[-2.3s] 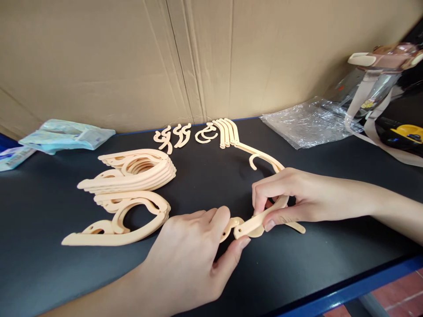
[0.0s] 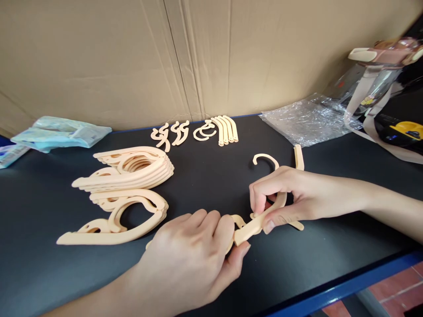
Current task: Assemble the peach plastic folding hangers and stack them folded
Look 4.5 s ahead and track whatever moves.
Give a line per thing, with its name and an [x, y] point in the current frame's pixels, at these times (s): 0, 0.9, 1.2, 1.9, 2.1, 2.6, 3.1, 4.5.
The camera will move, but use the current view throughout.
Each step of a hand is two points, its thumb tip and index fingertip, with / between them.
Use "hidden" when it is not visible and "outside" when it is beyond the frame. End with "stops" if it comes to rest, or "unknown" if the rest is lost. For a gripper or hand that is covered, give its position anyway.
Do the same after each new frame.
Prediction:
peach folding hanger with hook: [280, 197] [260, 183] [258, 185] [248, 183] [247, 184] [243, 188] [233, 196] [235, 192]
peach notched hanger extension: [231, 227] [227, 187] [236, 196] [219, 182] [215, 179] [207, 172] [211, 167] [209, 168]
peach notched hanger extension: [271, 218] [271, 218] [271, 218] [271, 218] [271, 218] [271, 218] [271, 218] [279, 192]
left hand: [238, 235]/[225, 243] [203, 209]/[226, 217] [220, 218]/[234, 216] [207, 198]/[224, 196] [209, 201]/[227, 193] [219, 203]/[223, 187] [224, 206]/[225, 183] [223, 215]/[243, 203]
right hand: [262, 233]/[266, 226] [260, 187]/[258, 176] [257, 187]/[257, 178] [252, 185]/[247, 181] [251, 186]/[250, 177] [248, 194]/[247, 185] [248, 219]/[236, 200] [277, 191]/[275, 195]

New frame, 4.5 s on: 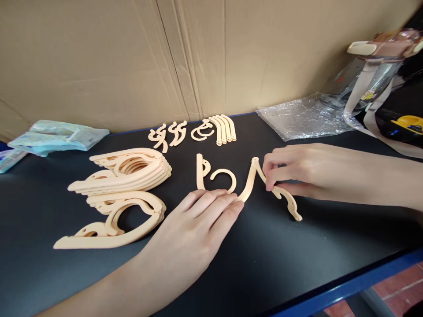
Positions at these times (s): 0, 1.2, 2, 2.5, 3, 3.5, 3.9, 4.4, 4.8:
peach folding hanger with hook: [233, 192] [184, 196] [180, 197] [178, 197] [178, 195] [181, 198] stops
peach notched hanger extension: [206, 168] [197, 171] [197, 166] [197, 166] [194, 163] [199, 166] [198, 165] [195, 163] [185, 161]
peach notched hanger extension: [278, 191] [256, 181] [259, 179] [260, 199] [260, 207] [260, 209] [264, 207] [266, 208] [268, 214]
left hand: [221, 216]/[241, 203] [240, 230]/[232, 203] [237, 224]/[234, 226] [231, 213]/[224, 226] [234, 216]/[228, 227] [245, 220]/[231, 236] [241, 217]/[230, 233] [241, 219]/[232, 231] [241, 221]/[229, 236]
right hand: [276, 190]/[274, 194] [256, 183]/[257, 173] [247, 186]/[261, 186] [251, 207]/[270, 213] [255, 219]/[268, 219] [251, 217]/[272, 218] [254, 223]/[277, 220] [255, 229]/[281, 227] [257, 227]/[275, 230]

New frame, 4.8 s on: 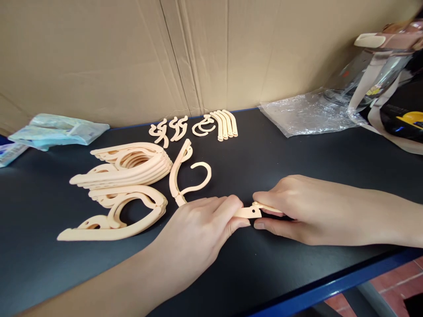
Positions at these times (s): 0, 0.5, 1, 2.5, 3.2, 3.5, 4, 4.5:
peach folding hanger with hook: [184, 191] [186, 191] [187, 191] [214, 208] [254, 202] [256, 200] [250, 198] [240, 197]
peach notched hanger extension: [186, 155] [189, 154] [193, 155] [192, 159] [218, 189] [225, 197] [217, 190] [219, 201]
peach notched hanger extension: [269, 209] [270, 216] [272, 222] [242, 207] [250, 164] [246, 170] [234, 175] [225, 181]
left hand: [243, 215]/[230, 230] [245, 216]/[231, 233] [246, 222]/[240, 222] [206, 188]/[225, 177] [200, 198]/[227, 177] [212, 204]/[232, 191] [215, 207]/[231, 198] [230, 211]/[230, 182]
right hand: [258, 222]/[276, 224] [260, 220]/[278, 225] [255, 223]/[276, 224] [285, 218]/[260, 226] [266, 170]/[258, 182] [259, 168]/[255, 173] [255, 178]/[251, 179] [252, 205]/[240, 185]

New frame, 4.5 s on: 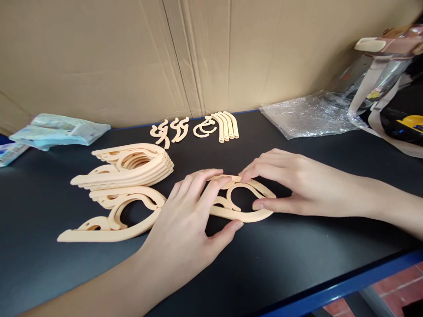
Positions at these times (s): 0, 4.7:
peach folding hanger with hook: [241, 199] [121, 216]
left hand: [231, 213]/[232, 184] [234, 254]/[244, 219]
right hand: [254, 207]/[242, 186] [258, 216]/[249, 199]

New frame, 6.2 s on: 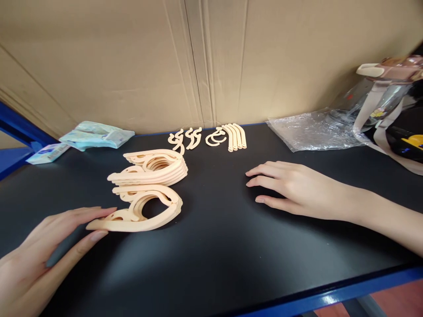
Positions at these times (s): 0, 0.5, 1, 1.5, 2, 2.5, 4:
pair of peach notched hanger extensions: [193, 138] [193, 138] [193, 138] [193, 138] [192, 134] [194, 142] [244, 221]
right hand: [258, 197]/[249, 189] [259, 197]/[249, 189] [258, 198]/[250, 189] [250, 179]/[235, 168] [203, 150]/[186, 146] [207, 160]/[191, 155] [286, 285]/[246, 257]

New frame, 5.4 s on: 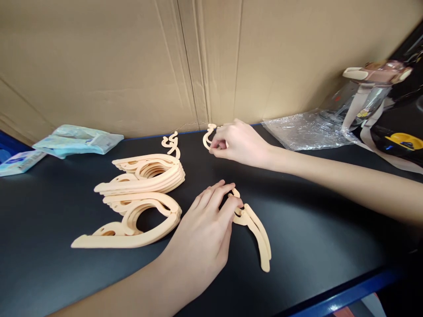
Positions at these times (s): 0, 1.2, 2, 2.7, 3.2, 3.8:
pair of peach notched hanger extensions: [251, 225] [254, 224] [258, 236] [256, 244] [256, 243] [252, 240]
peach hanger hook: [211, 145] [246, 187] [252, 198] [259, 211] [263, 211] [263, 211]
pair of peach curved hanger arms: [238, 136] [238, 136] [256, 145] [261, 154] [234, 175] [244, 174]
left hand: [220, 215]/[241, 211] [249, 228]/[256, 195] [258, 245]/[271, 216] [259, 244]/[261, 212] [239, 224]/[256, 204] [232, 209]/[230, 184]
right hand: [216, 148]/[218, 154] [251, 171]/[244, 166] [263, 151]/[261, 153] [273, 161]/[267, 159] [250, 178]/[238, 177] [263, 199]/[252, 197]

